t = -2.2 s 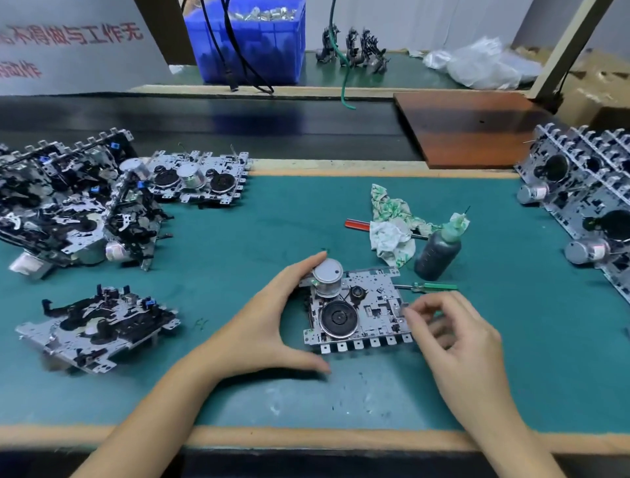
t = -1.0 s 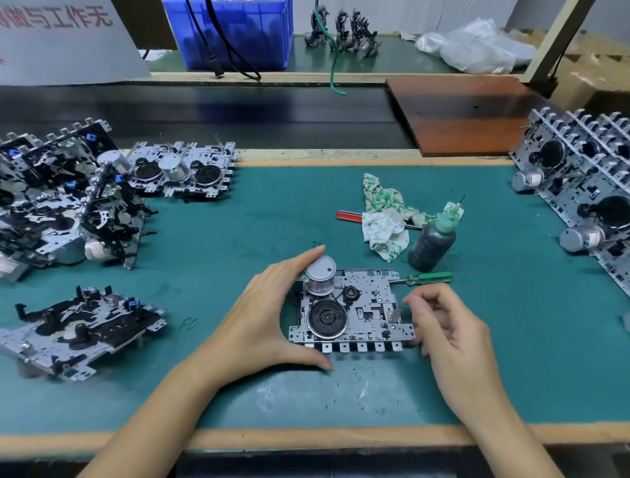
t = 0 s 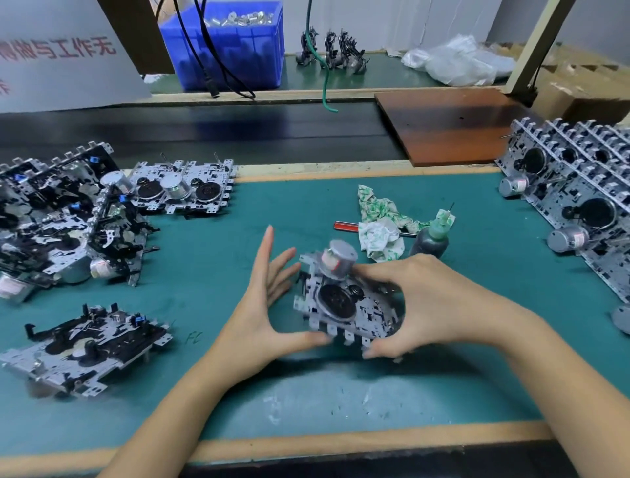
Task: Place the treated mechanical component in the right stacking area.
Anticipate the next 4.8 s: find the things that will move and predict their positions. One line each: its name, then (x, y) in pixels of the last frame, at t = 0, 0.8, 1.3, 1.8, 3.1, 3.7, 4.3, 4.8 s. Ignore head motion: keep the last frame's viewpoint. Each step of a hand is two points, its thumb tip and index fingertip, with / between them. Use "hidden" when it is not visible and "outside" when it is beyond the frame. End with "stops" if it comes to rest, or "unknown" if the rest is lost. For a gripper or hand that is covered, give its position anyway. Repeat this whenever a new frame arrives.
metal cassette deck mechanism: (346, 304) (294, 278) (302, 285) (303, 284) (306, 285) (312, 278) (309, 285) (309, 288)
green-handled screwdriver: (396, 292) (366, 301) (375, 309) (387, 318) (395, 317) (394, 307) (394, 318) (395, 320)
left hand: (332, 346)/(283, 230) (254, 224)/(326, 246) (272, 240)/(329, 262) (273, 238)/(330, 262) (276, 238)/(330, 263) (278, 237)/(332, 256) (276, 241)/(337, 264) (280, 244)/(337, 265)
right hand: (357, 351)/(341, 291) (361, 301)/(363, 293) (332, 274)/(348, 313) (329, 284)/(347, 318) (327, 284)/(378, 313) (350, 266)/(369, 299) (335, 280)/(370, 324) (333, 287)/(373, 326)

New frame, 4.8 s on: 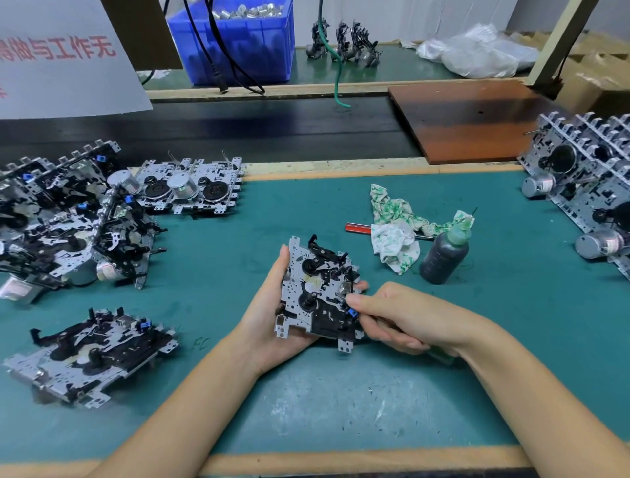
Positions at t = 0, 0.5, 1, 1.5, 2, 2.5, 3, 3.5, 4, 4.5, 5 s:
metal cassette deck mechanism: (319, 294) (318, 293) (324, 286) (312, 287) (315, 292) (317, 297) (316, 297) (316, 296) (318, 297) (323, 309) (350, 333)
green-handled screwdriver: (411, 333) (415, 330) (418, 312) (414, 303) stops
dark dropper bottle with green cap: (445, 254) (445, 254) (445, 254) (445, 254) (438, 231) (436, 247) (424, 254) (423, 255) (420, 251) (442, 262) (442, 262)
left hand: (289, 246)/(349, 270) (286, 247)/(346, 270) (268, 237)/(350, 263) (281, 242)/(340, 261) (290, 249)/(349, 267) (298, 251)/(354, 270) (297, 249)/(355, 268) (300, 250)/(357, 268) (295, 245)/(358, 270) (305, 243)/(374, 288) (332, 239)/(347, 307)
right hand: (345, 294)/(388, 338) (342, 293)/(394, 344) (370, 264)/(381, 300) (434, 229)/(440, 225) (421, 237)/(429, 216) (450, 222)/(422, 232) (431, 230)/(407, 245) (428, 234)/(404, 246) (403, 256)/(423, 228) (432, 245)/(464, 214) (375, 368)/(414, 330)

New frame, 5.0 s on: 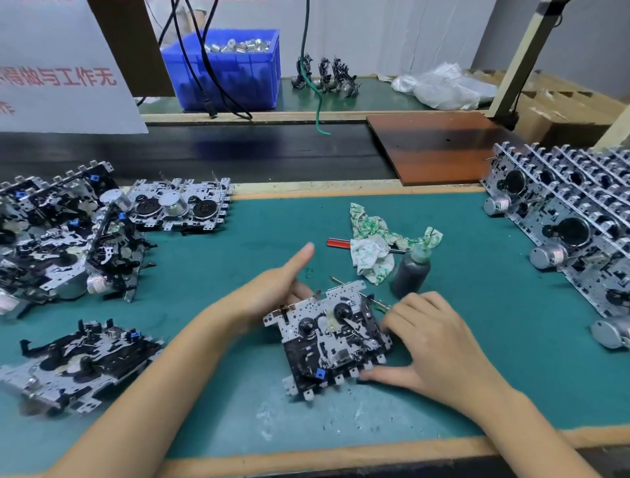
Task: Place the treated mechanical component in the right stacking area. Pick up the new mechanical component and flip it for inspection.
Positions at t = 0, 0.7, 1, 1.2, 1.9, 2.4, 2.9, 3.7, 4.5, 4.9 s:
metal cassette deck mechanism: (331, 338) (331, 335) (334, 332) (340, 334) (340, 331) (337, 332) (341, 337) (337, 336) (336, 335) (337, 321)
left hand: (313, 252)/(328, 314) (332, 381)/(272, 388) (335, 383)/(268, 380) (340, 394)/(276, 388) (326, 379)/(271, 380) (330, 372)/(268, 382) (341, 394)/(276, 388) (337, 381)/(271, 386) (296, 332)/(273, 369) (289, 296)/(281, 347)
right hand: (353, 370)/(389, 335) (353, 370)/(398, 362) (358, 371)/(399, 362) (353, 375)/(400, 362) (361, 372)/(401, 363) (365, 390)/(406, 373) (364, 381)/(408, 367) (361, 398)/(406, 373) (376, 316)/(397, 356) (371, 296)/(404, 352)

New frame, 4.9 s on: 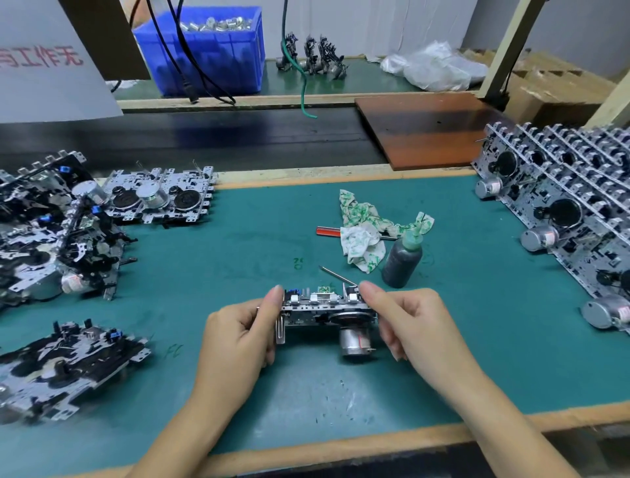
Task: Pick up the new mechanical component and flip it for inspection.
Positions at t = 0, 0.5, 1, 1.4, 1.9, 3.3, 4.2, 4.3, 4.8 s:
metal cassette deck mechanism: (327, 313) (342, 308) (343, 308) (344, 308) (346, 308) (346, 307) (333, 307) (331, 307) (337, 307)
left hand: (275, 289)/(269, 342) (364, 285)/(359, 275) (361, 285)/(366, 279) (362, 280)/(372, 275) (363, 286)/(370, 276) (362, 284)/(368, 277) (317, 279)/(322, 251) (301, 281)/(303, 265) (304, 279)/(298, 286)
right hand: (361, 286)/(396, 342) (351, 323)/(354, 288) (351, 319)/(350, 287) (350, 322)/(351, 293) (356, 330)/(362, 291) (342, 326)/(347, 294) (375, 296)/(373, 276) (365, 288)/(369, 289) (346, 292)/(386, 290)

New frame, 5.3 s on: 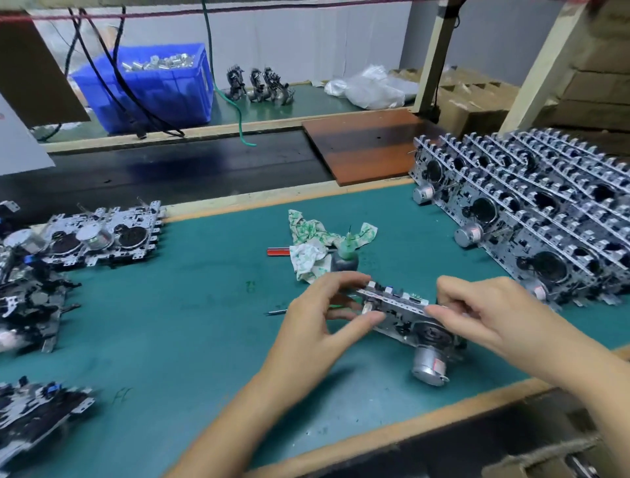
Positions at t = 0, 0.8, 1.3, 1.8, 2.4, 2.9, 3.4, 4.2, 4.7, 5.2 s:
metal cassette deck mechanism: (408, 323) (500, 267) stops
metal cassette deck mechanism: (30, 419) (30, 419) (30, 419) outside (120, 396) (296, 351) (298, 348) (295, 349) (286, 350) (286, 351)
left hand: (381, 315)/(375, 282) (503, 299)/(503, 284) (318, 309)/(331, 313) outside (74, 372)/(71, 373) (271, 344)/(272, 316) (275, 409)/(255, 299) (287, 415)/(257, 295) (282, 414)/(256, 298) (275, 407)/(258, 299)
right hand: (425, 314)/(466, 320) (518, 244)/(546, 266) (293, 304)/(314, 308) outside (99, 345)/(124, 356) (310, 295)/(325, 323) (327, 292)/(333, 321) (321, 301)/(344, 331) (335, 281)/(350, 286) (303, 407)/(269, 290)

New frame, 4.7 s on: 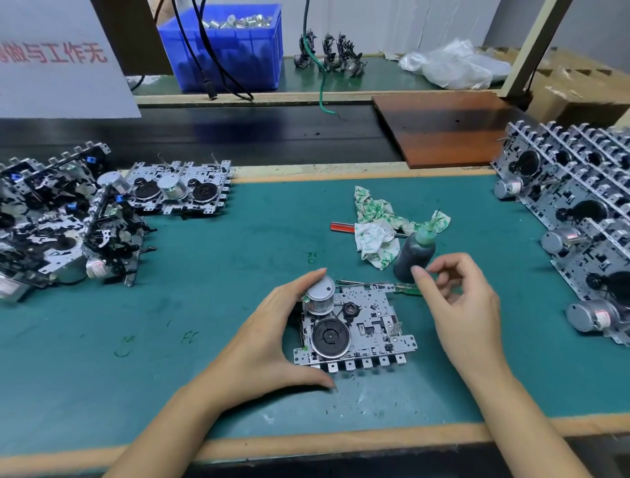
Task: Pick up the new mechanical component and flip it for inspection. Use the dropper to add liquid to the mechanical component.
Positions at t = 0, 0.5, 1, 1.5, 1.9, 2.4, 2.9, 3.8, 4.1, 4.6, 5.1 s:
metal cassette deck mechanism: (352, 326) (351, 328) (343, 282) (288, 249) (287, 248) (299, 257) (300, 260) (301, 263) (302, 263) (307, 265) (311, 264)
green-handled screwdriver: (390, 287) (390, 287) (390, 287) (390, 287) (384, 291) (377, 298) (375, 303) (375, 301) (377, 305) (384, 308) (386, 309)
left hand: (343, 388)/(331, 269) (334, 380)/(332, 270) (294, 289)/(314, 250) (259, 214)/(322, 225) (254, 212)/(319, 229) (274, 224)/(326, 249) (280, 224)/(334, 248) (282, 231)/(332, 250) (281, 230)/(331, 249) (286, 232)/(332, 252) (278, 225)/(336, 251)
right hand: (410, 266)/(426, 274) (363, 386)/(340, 263) (351, 339)/(337, 277) (348, 257)/(344, 256) (351, 255)/(356, 258) (330, 260)/(355, 293) (328, 271)/(352, 308) (330, 271)/(354, 308) (330, 273)/(355, 313) (329, 273)/(371, 305) (331, 272)/(370, 309)

